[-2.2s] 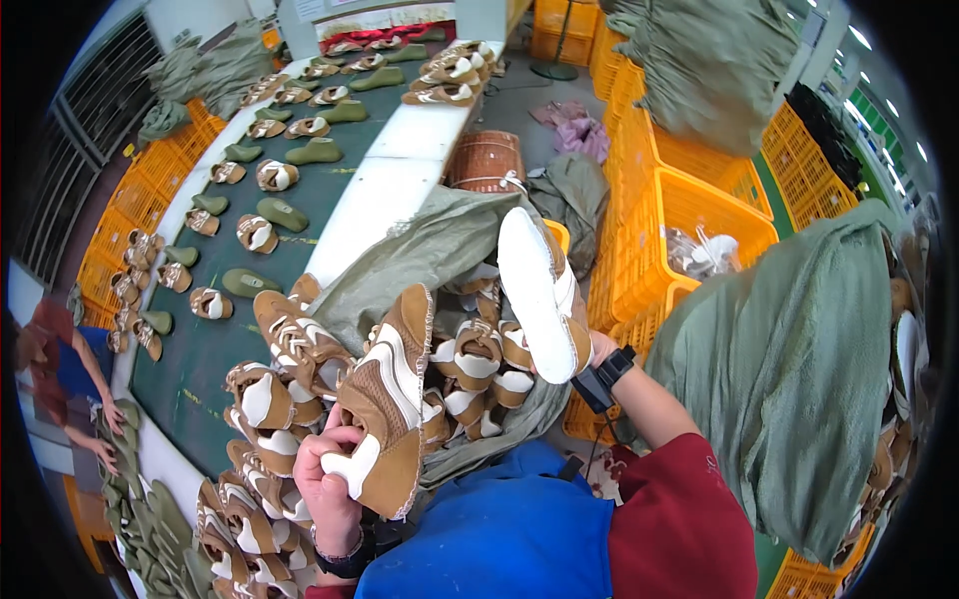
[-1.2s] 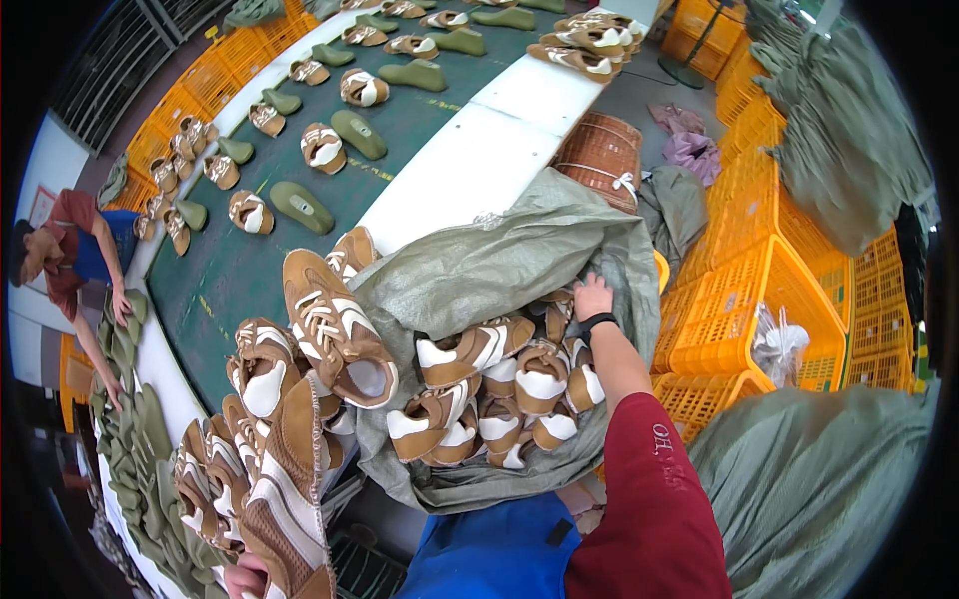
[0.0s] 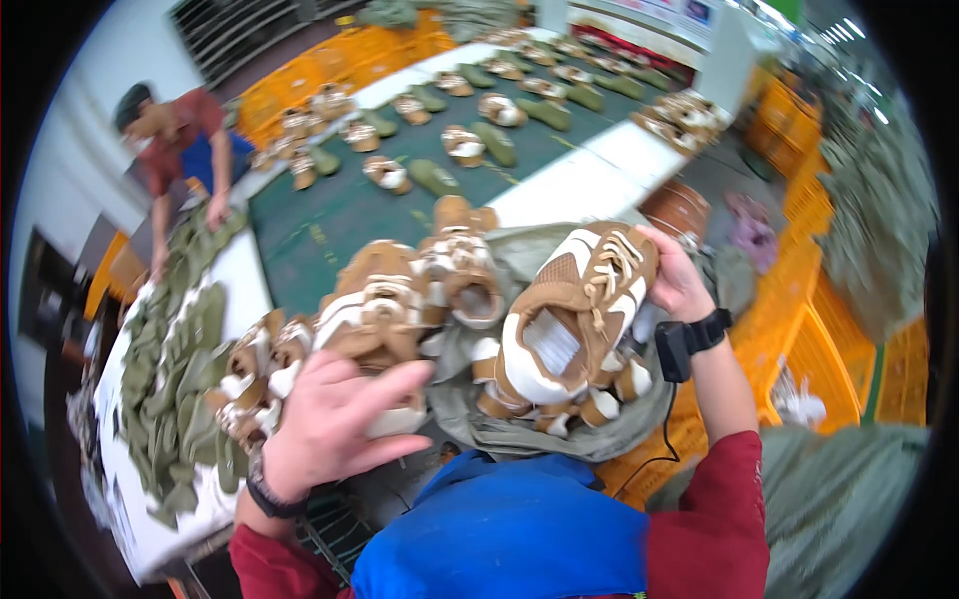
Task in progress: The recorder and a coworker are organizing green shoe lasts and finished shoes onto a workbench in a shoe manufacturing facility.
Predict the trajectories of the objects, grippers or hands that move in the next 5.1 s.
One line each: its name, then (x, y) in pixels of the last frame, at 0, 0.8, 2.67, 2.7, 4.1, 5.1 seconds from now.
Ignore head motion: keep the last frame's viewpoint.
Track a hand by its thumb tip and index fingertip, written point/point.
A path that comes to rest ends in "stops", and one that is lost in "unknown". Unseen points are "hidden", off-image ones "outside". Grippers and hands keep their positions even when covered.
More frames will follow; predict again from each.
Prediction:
brown and white sneaker: (375, 322) (187, 251) hidden hidden hidden hidden
brown and white sneaker: hidden hidden hidden hidden (572, 329) (534, 390)
brown and white sneaker: hidden hidden hidden hidden (688, 393) (652, 444)
left hand: (417, 437)/(417, 370) (189, 283)/(182, 265) (581, 380)/(572, 348) (581, 380)/(571, 348) (507, 316)/(541, 329) (466, 353)/(497, 366)
right hand: (641, 226)/(621, 231) (558, 307)/(556, 308) (586, 316)/(593, 305) (590, 324)/(597, 312) (702, 400)/(713, 360) (649, 414)/(614, 400)

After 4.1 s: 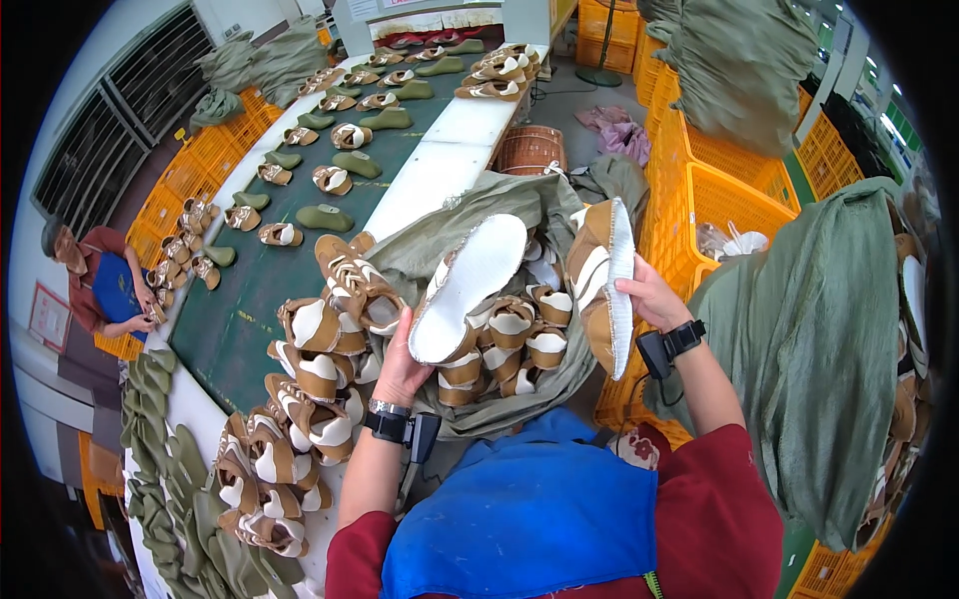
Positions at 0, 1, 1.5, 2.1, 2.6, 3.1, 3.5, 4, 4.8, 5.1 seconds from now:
brown and white sneaker: (466, 289) (457, 354) (461, 362) (465, 368) (442, 374) (466, 372) (455, 381) (467, 393) (433, 409) (450, 420)
brown and white sneaker: (602, 285) (586, 339) (574, 264) (537, 228) (489, 250) (474, 317) stops
brown and white sneaker: hidden hidden hidden hidden hidden hidden (518, 244) (538, 284) (358, 365) (374, 355)
brown and white sneaker: hidden hidden hidden hidden hidden hidden hidden hidden (540, 283) (556, 251)
left hand: (406, 307)/(442, 304) (385, 353)/(419, 352) (418, 311)/(422, 309) (434, 311)/(433, 283) (440, 338)/(415, 294) (482, 362)/(463, 324) (459, 388)/(442, 358) (477, 397)/(457, 331) (354, 430)/(345, 424) (356, 449)/(351, 431)
right hand: (617, 282)/(610, 246) (567, 317)/(527, 323) (586, 276)/(584, 246) (553, 248)/(558, 207) (489, 286)/(489, 255) (525, 254)/(524, 235) (521, 238)/(522, 227) (563, 225)/(545, 229) (548, 295)/(561, 284) (572, 246)/(568, 246)

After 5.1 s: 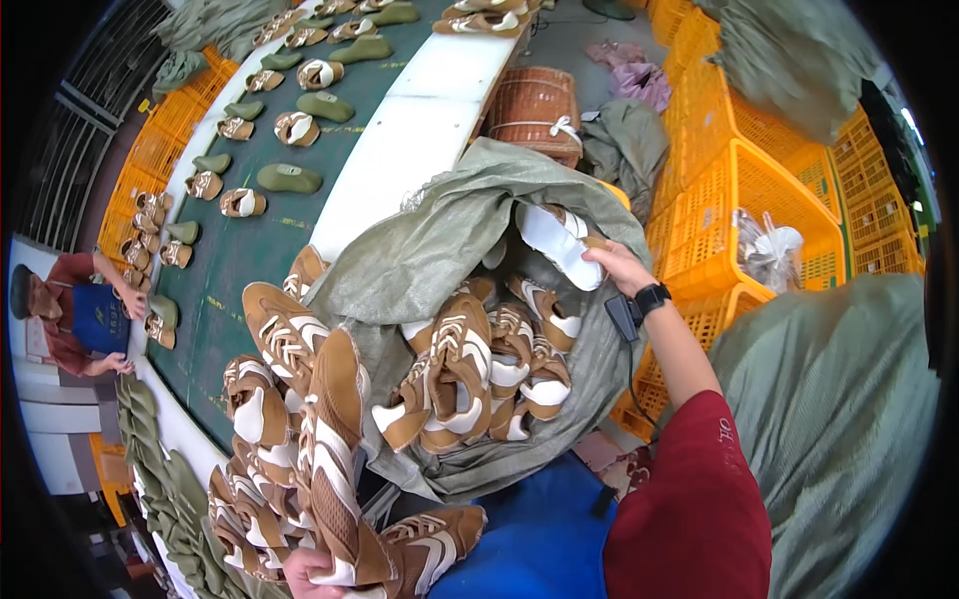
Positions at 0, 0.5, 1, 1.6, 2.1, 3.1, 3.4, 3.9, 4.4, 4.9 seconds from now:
brown and white sneaker: (427, 548) outside (152, 526) (155, 510) hidden hidden hidden hidden hidden hidden
brown and white sneaker: (333, 457) (119, 556) (120, 483) (137, 484) hidden hidden hidden hidden hidden hidden
brown and white sneaker: (560, 244) (454, 271) (167, 418) (159, 454) (159, 454) hidden hidden hidden hidden hidden
brown and white sneaker: hidden hidden hidden hidden hidden (537, 249) (569, 317) (498, 324) (459, 328) (418, 372)
right hand: (584, 254)/(578, 248) (476, 393)/(441, 336) (138, 472)/(142, 447) (142, 486)/(140, 476) (349, 263)/(347, 247) (553, 255)/(552, 262) (646, 347)/(638, 343) (570, 285)/(556, 295) (527, 245)/(514, 265) (516, 256)/(511, 251)

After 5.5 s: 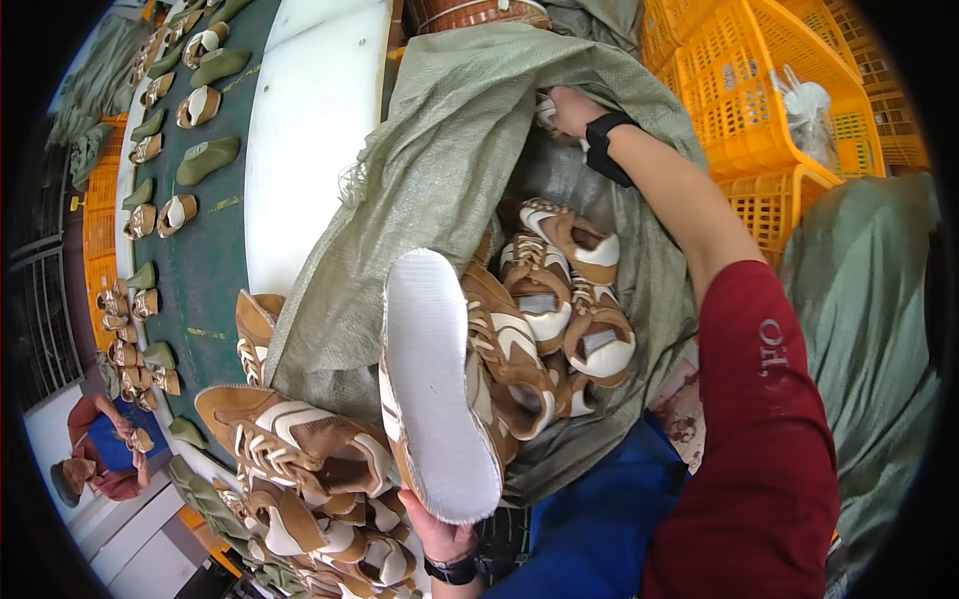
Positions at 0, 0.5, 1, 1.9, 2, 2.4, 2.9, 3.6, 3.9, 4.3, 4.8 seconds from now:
brown and white sneaker: (437, 386) (538, 313) (481, 335) (481, 335) (481, 335) hidden hidden hidden hidden hidden hidden
brown and white sneaker: (551, 114) (653, 276) (573, 339) (562, 318) (562, 318) (562, 318) (562, 318) (562, 318) hidden hidden hidden
brown and white sneaker: hidden hidden hidden hidden hidden hidden hidden (482, 254) (453, 554) (463, 556) (489, 587)
brown and white sneaker: hidden hidden hidden hidden hidden hidden hidden (663, 230) (683, 303) (618, 509) (534, 588)
gray-green woven sack: (487, 255) (487, 255) (487, 255) (476, 234) (499, 216) (498, 242) stops
left hand: (403, 509)/(411, 457) (586, 418)/(563, 401) (592, 436)/(573, 428) (417, 202)/(362, 143) (401, 207)/(346, 148) (513, 215)/(511, 213) (459, 198)/(443, 179) (410, 290)/(366, 249) (311, 596)/(257, 569) (315, 556)/(326, 524) (419, 571)/(453, 545)
right hand: (555, 121)/(552, 109) (671, 251)/(641, 242) (607, 361)/(641, 244) (494, 88)/(498, 92) (478, 151)/(490, 158) (523, 146)/(524, 141) (546, 139)/(544, 122) (682, 241)/(681, 208) (722, 332)/(714, 289) (684, 529)/(673, 483) (593, 573)/(576, 535)

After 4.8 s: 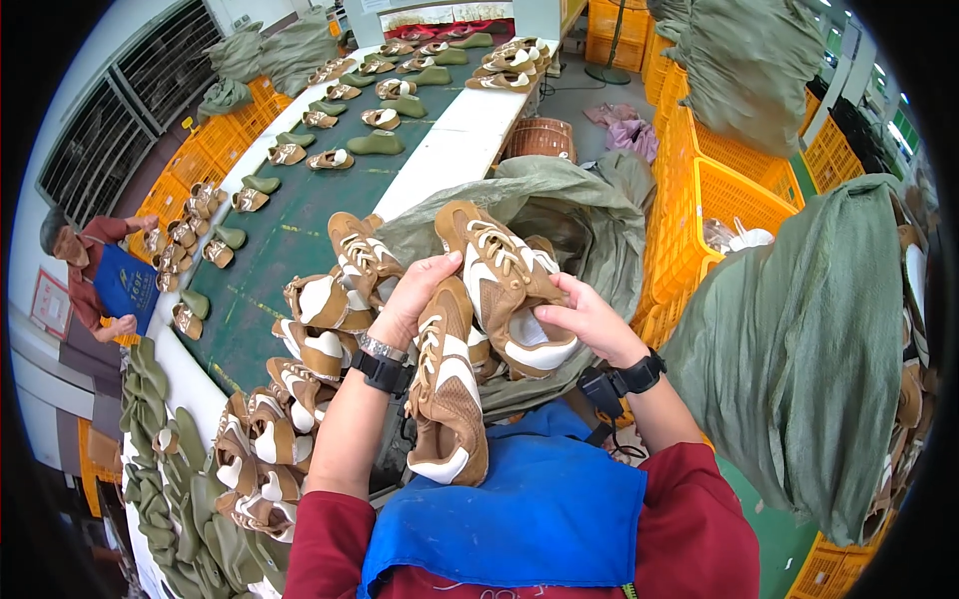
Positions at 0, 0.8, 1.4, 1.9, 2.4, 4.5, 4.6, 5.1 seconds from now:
brown and white sneaker: (445, 383) (421, 420) (342, 528) (326, 573) (244, 511) (160, 419) stops
brown and white sneaker: (505, 288) (464, 288) (231, 452) (146, 444) (102, 386) stops
left hand: (453, 254)/(471, 263) (346, 303)/(369, 309) (194, 544)/(208, 534) outside/(182, 591) (162, 574)/(162, 562) (295, 552)/(279, 549) (297, 549)/(281, 546) (278, 539)/(276, 538)
right hand: (538, 312)/(531, 288) (478, 334)/(458, 322) (235, 393)/(228, 411) (133, 457)/(128, 443) (197, 552)/(190, 548) (169, 432)/(171, 430) (170, 435)/(172, 434) (212, 417)/(203, 397)

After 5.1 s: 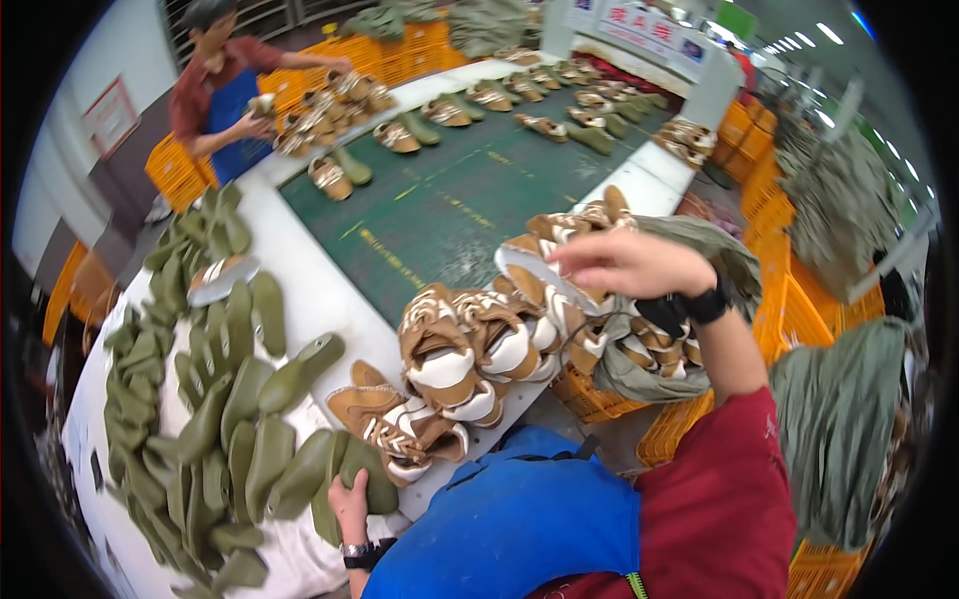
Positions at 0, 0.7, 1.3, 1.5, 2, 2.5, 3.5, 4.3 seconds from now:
green shoe last: (342, 487) (290, 444) (546, 202) (590, 142) (568, 164) (567, 144) stops
brown and white sneaker: (393, 427) (393, 427) (394, 403) (395, 396) (397, 378) (382, 399) (431, 218) (359, 287)
brown and white sneaker: hidden hidden hidden hidden (623, 255) (623, 255) (621, 201) (531, 137)
left hand: (363, 475)/(350, 473) (271, 476)/(286, 464) (566, 314)/(528, 262) (507, 315)/(489, 281) (471, 369)/(438, 359) (458, 389)/(427, 388) (457, 219)/(437, 216) (400, 275)/(380, 270)
right hand: (582, 282)/(551, 258) (554, 347)/(576, 301) (575, 217)/(527, 213) (602, 144)/(587, 150) (581, 168)/(582, 170) (573, 167)/(573, 158) (646, 209)/(631, 184) (533, 176)/(524, 172)

